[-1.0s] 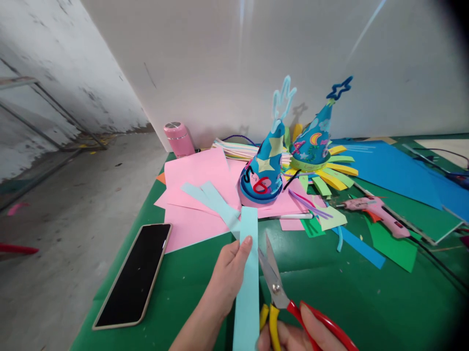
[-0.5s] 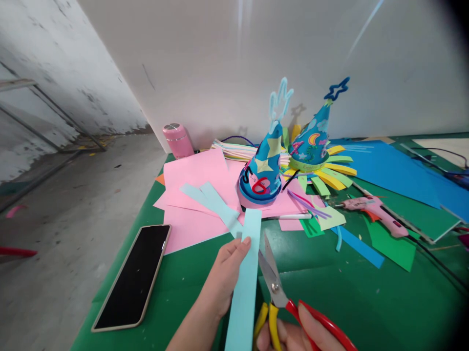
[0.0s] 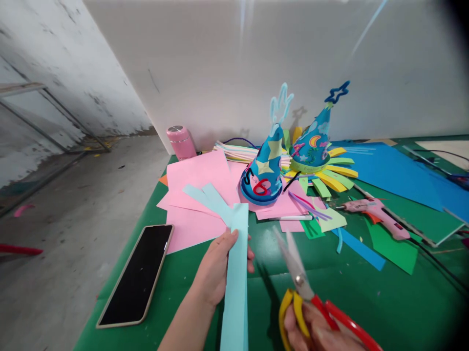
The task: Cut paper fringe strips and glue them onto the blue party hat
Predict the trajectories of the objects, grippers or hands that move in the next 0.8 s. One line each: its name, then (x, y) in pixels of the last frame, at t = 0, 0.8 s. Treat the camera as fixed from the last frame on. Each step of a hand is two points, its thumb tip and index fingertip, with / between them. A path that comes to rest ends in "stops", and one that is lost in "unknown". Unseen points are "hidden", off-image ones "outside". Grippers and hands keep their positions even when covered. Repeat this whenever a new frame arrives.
red and yellow handled scissors: (304, 289) (312, 245)
folded light blue paper stack: (237, 278) (209, 305)
left hand: (238, 232)/(249, 240) (285, 274)/(280, 247)
right hand: (311, 313)/(290, 307) (293, 258)/(292, 258)

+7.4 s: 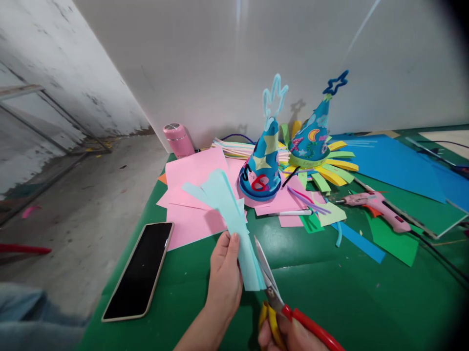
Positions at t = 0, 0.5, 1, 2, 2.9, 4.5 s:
red and yellow handled scissors: hidden hidden (283, 297) (288, 241) (254, 211) (273, 254)
folded light blue paper stack: (237, 230) (242, 236) (240, 237) (264, 269) (180, 251) (244, 238)
single light blue paper strip: hidden hidden hidden hidden (248, 237) (222, 214)
left hand: (239, 235)/(242, 238) (242, 241)/(245, 245) (243, 243)/(247, 244) (254, 256)/(280, 277) (187, 250)/(201, 247) (250, 241)/(252, 236)

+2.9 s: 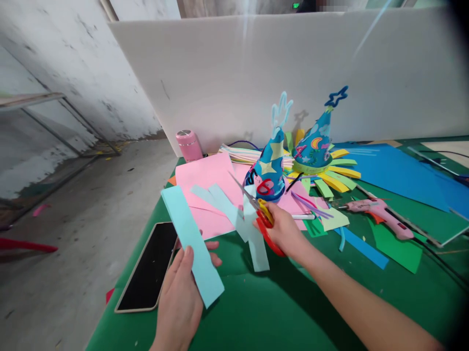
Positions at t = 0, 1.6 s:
red and yellow handled scissors: (260, 213) (278, 254)
folded light blue paper stack: (192, 246) (251, 237)
single light blue paper strip: (255, 236) (231, 214)
left hand: (199, 245)/(211, 244) (256, 240)/(258, 236)
right hand: (253, 223)/(256, 213) (267, 267)/(273, 252)

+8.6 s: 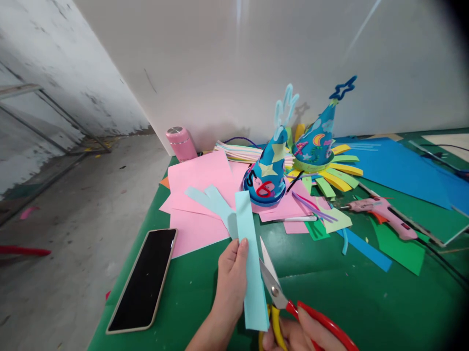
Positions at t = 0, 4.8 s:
folded light blue paper stack: (251, 261) (247, 275)

